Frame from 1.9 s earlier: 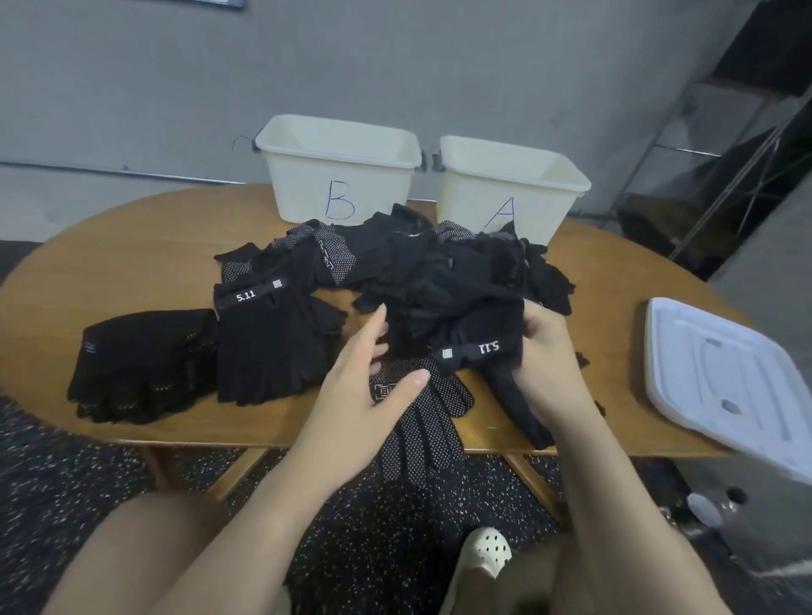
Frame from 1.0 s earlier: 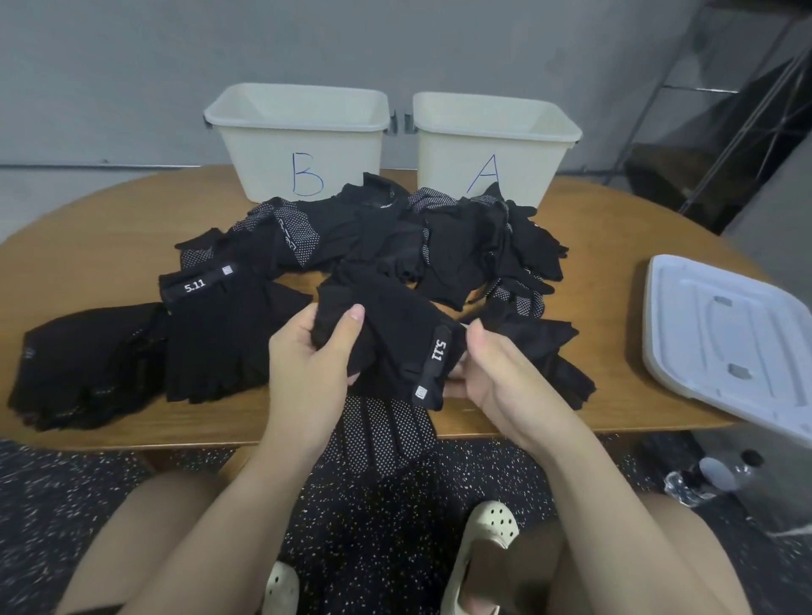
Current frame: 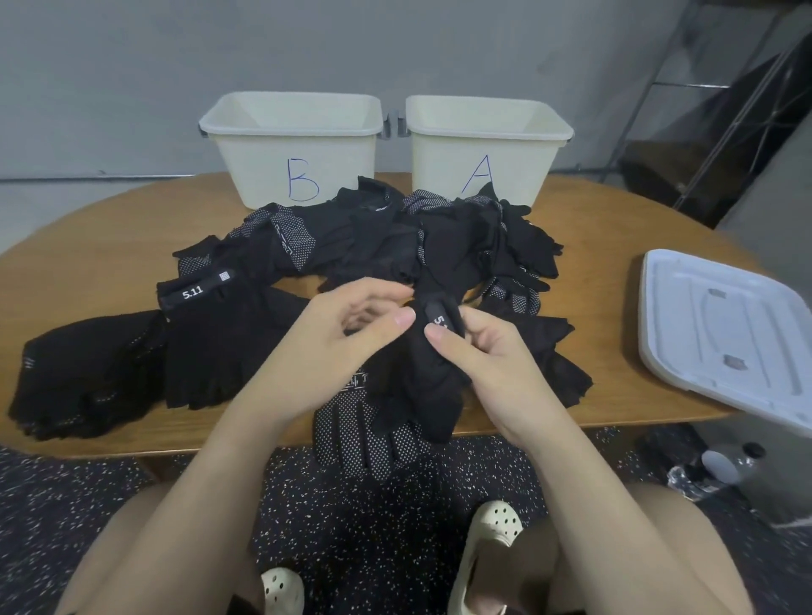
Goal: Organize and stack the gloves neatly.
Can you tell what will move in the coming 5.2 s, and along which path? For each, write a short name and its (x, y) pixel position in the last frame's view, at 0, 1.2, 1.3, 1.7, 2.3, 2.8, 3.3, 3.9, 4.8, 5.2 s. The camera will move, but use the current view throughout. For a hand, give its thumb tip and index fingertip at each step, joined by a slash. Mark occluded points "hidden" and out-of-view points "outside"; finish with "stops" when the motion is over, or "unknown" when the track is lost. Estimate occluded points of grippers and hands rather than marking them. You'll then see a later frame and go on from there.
black fingerless 5.11 glove: (425, 368) (531, 370) (529, 363) (525, 357) (498, 352) (497, 356) (523, 337) (412, 353) (207, 320) (210, 317)
left hand: (407, 315)/(414, 300) (493, 323)/(472, 343) (486, 319)/(471, 337) (483, 324)/(476, 311) (484, 325)/(477, 318) (494, 328)/(487, 301) (517, 299)/(487, 273) (373, 312)/(382, 335) (155, 330)/(130, 306) (182, 322)/(174, 280)
right hand: (429, 330)/(414, 322) (548, 344)/(546, 348) (545, 330)/(547, 337) (553, 321)/(559, 324) (495, 341)/(510, 291) (506, 329)/(522, 289) (536, 290)/(527, 288) (444, 313)/(428, 305) (212, 264)/(238, 281) (214, 274)/(220, 232)

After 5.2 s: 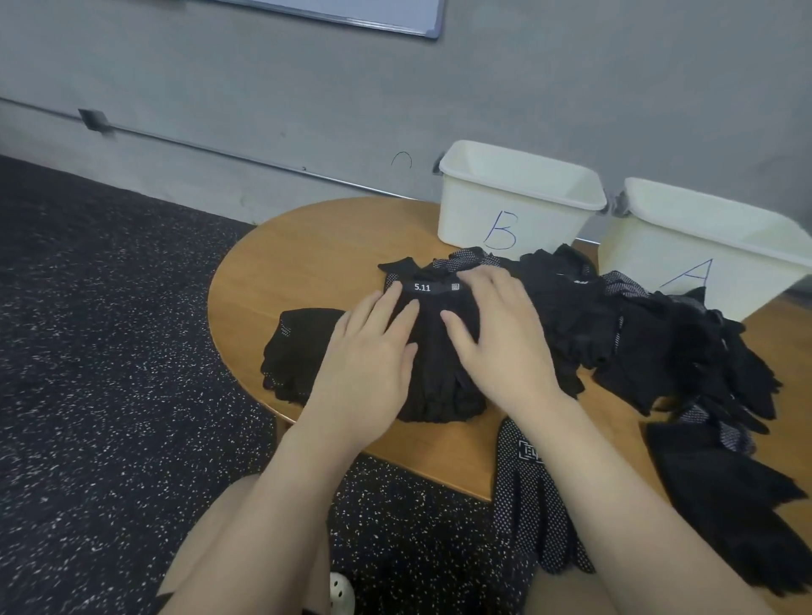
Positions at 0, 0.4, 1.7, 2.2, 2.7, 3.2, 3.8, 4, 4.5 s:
black glove with white grip dots: (514, 268) (514, 268) (514, 268) (504, 285) (574, 251) (658, 291) (568, 475) (570, 468) (583, 461)
left hand: (409, 342)/(410, 301) (419, 356)/(405, 308) (581, 472)/(580, 414) (578, 456)/(577, 404) (580, 456)/(583, 403) (562, 418)/(562, 365) (551, 402)/(568, 426) (546, 402)/(559, 396) (560, 409)/(573, 391)
right hand: (448, 309)/(462, 273) (427, 359)/(434, 304) (527, 295)/(528, 279) (534, 282)/(525, 278) (629, 213)/(605, 210) (770, 234)/(729, 222) (620, 425)/(594, 412) (625, 419)/(612, 401) (599, 425)/(629, 428)

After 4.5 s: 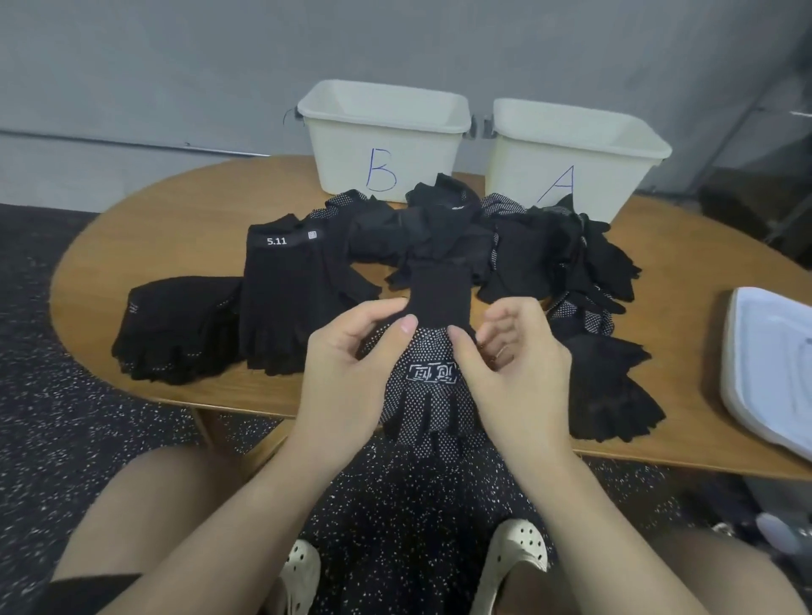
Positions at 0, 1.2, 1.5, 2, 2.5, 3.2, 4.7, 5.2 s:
black glove with white grip dots: (431, 364) (469, 367) (464, 379) (448, 371) (437, 369) (435, 369) (448, 376) (444, 377)
left hand: (410, 322)/(414, 301) (421, 325)/(441, 303) (446, 343)/(445, 343) (414, 326)/(425, 339) (407, 330)/(404, 341) (395, 333)/(391, 342) (445, 379)/(436, 318) (426, 323)/(428, 290)
right hand: (452, 329)/(477, 326) (488, 297)/(486, 339) (511, 281)/(491, 331) (487, 323)/(478, 336) (468, 324)/(460, 336) (460, 325)/(465, 336) (468, 383)/(460, 362) (463, 371)/(469, 365)

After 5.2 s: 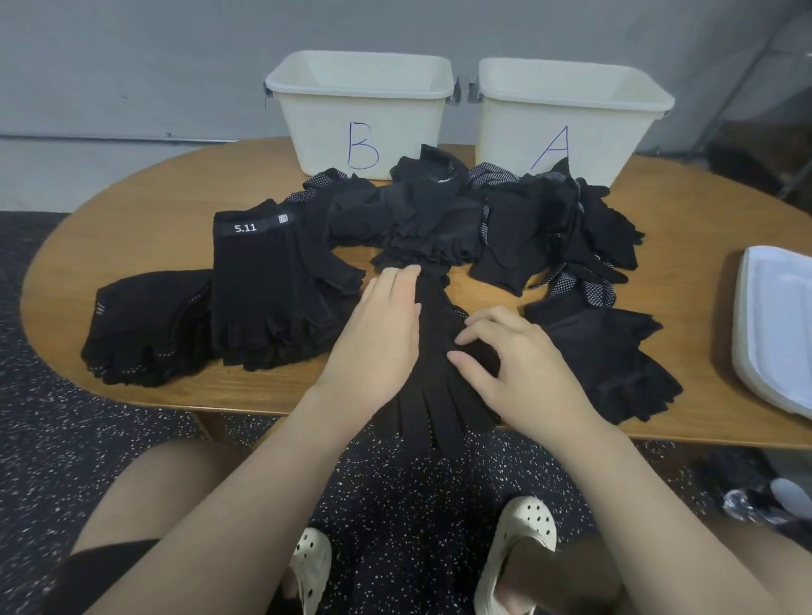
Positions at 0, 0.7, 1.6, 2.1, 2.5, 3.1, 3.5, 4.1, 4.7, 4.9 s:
black glove with white grip dots: (435, 361) (435, 362) (434, 366) (421, 338) (420, 344) (451, 382) (464, 383) (446, 383) stops
left hand: (413, 306)/(413, 271) (411, 316)/(412, 285) (427, 306)/(423, 292) (419, 304)/(417, 287) (427, 293)/(420, 292) (444, 353)/(452, 338) (454, 413)/(461, 392) (445, 393)/(435, 336) (427, 378)/(412, 332) (433, 364)/(415, 342)
right hand: (453, 354)/(460, 348) (454, 356)/(460, 345) (459, 361)/(463, 345) (412, 418)/(400, 356) (426, 412)/(413, 354) (487, 405)/(463, 374) (494, 403)/(473, 387) (460, 390)/(445, 336) (485, 374)/(463, 332) (454, 366)/(445, 328)

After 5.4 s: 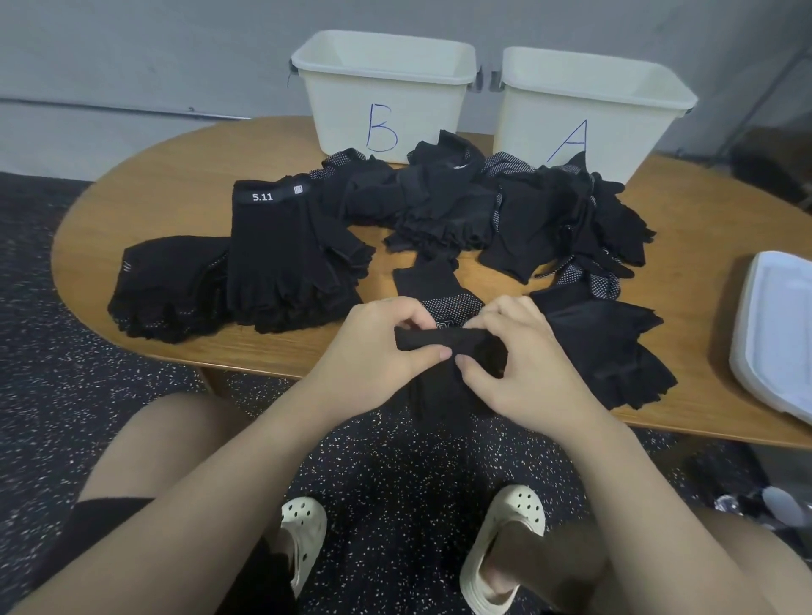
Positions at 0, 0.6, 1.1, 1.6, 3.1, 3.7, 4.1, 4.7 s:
black glove with white grip dots: (447, 368) (403, 297) (180, 242) (178, 254) (185, 279) (176, 276) stops
left hand: (446, 350)/(434, 343) (371, 294)/(373, 281) (108, 225)/(108, 214) (111, 243)/(109, 237) (106, 258)/(106, 224) (433, 335)/(447, 290) (454, 338)/(454, 286) (456, 337)/(466, 292)
right hand: (458, 357)/(458, 339) (418, 288)/(414, 278) (186, 236)/(196, 233) (169, 232)/(170, 223) (165, 269)/(176, 237) (503, 270)/(494, 273) (514, 247)/(528, 221) (522, 236)/(520, 238)

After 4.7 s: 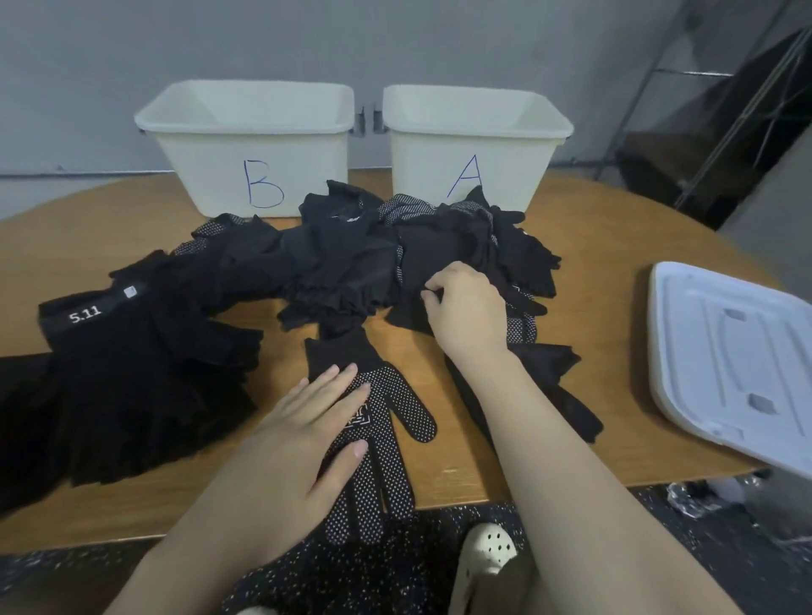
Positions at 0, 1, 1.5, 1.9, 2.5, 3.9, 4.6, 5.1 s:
black glove with white grip dots: (434, 257) (436, 388) (342, 429) (360, 429) (336, 471) (344, 429) (363, 430) (364, 425)
left hand: (361, 440)/(371, 372) (358, 400)/(377, 394) (268, 369)/(279, 391) (316, 382)/(310, 358) (296, 401)/(302, 425) (294, 382)/(283, 355) (393, 467)/(363, 364) (400, 470)/(374, 355)
right hand: (430, 287)/(429, 288) (467, 366)/(452, 364) (396, 408)/(388, 376) (375, 398)/(373, 411) (369, 420)/(380, 436) (372, 375)/(383, 386) (396, 393)/(394, 381) (416, 415)/(393, 400)

